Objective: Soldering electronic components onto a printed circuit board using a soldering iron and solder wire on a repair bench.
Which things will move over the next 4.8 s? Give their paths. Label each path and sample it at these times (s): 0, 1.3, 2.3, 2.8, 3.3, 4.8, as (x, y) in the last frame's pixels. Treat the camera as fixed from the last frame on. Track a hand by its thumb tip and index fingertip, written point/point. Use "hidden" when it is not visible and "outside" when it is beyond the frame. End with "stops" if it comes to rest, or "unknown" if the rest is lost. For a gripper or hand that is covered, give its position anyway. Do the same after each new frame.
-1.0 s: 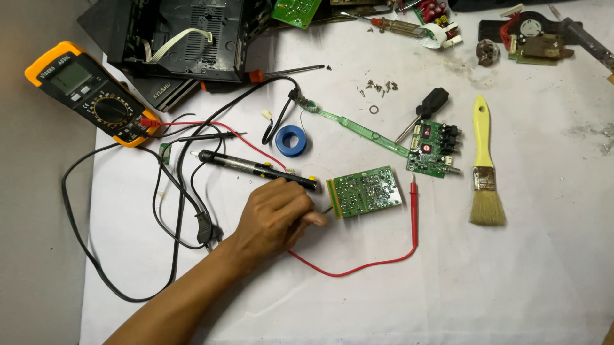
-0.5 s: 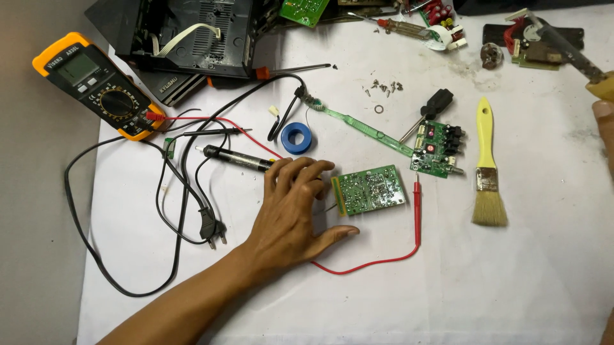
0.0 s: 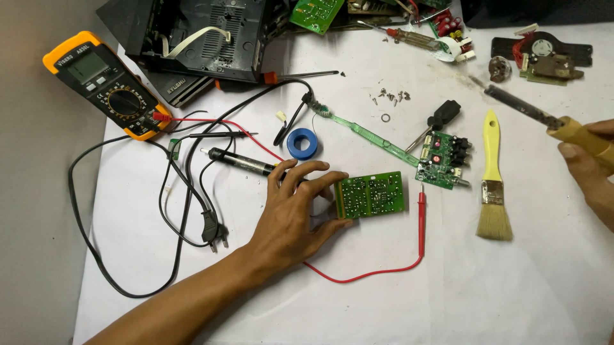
soldering iron with wooden handle: hidden (524, 149) (561, 120) (567, 113) (563, 113) (547, 113)
green circuit board with yellow edge strip: (370, 196) (367, 187) (368, 188) (370, 188) (372, 188) (360, 170)
green circuit board with audio jacks: (442, 160) (442, 160) (460, 159) (461, 170) stops
left hand: (354, 221)/(340, 174) (348, 215)/(337, 167) (347, 215)/(337, 169) (345, 215)/(338, 168) (345, 215)/(340, 169) (337, 198)/(324, 167)

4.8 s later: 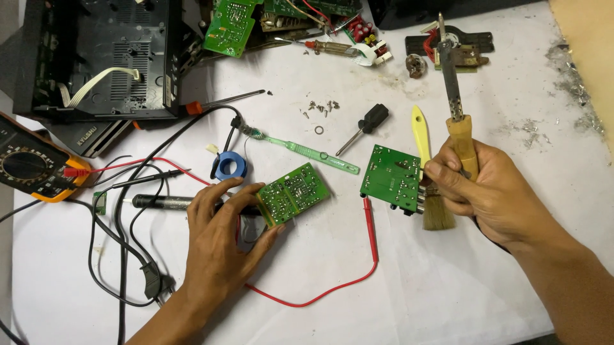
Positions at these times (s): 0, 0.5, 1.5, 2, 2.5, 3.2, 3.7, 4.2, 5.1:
soldering iron with wooden handle: (456, 107) (457, 108) (455, 111) (452, 118) (452, 119) (448, 121) (390, 152) (380, 162) (383, 160)
green circuit board with audio jacks: (392, 178) (388, 181) (386, 188) (382, 195) (391, 205) (401, 215) (358, 239) (345, 241) (349, 242)
left hand: (279, 224)/(257, 196) (279, 224)/(258, 197) (279, 225)/(259, 199) (280, 224)/(258, 202) (279, 226)/(258, 200) (281, 225)/(259, 200) (342, 301)/(325, 204) (328, 273)/(329, 220) (337, 286)/(324, 213)
right hand: (431, 168)/(455, 170) (429, 170)/(456, 173) (427, 175)/(455, 175) (423, 181)/(453, 181) (427, 182)/(454, 183) (426, 185)/(451, 184) (384, 209)/(409, 206) (374, 215)/(397, 213) (378, 211)/(400, 211)

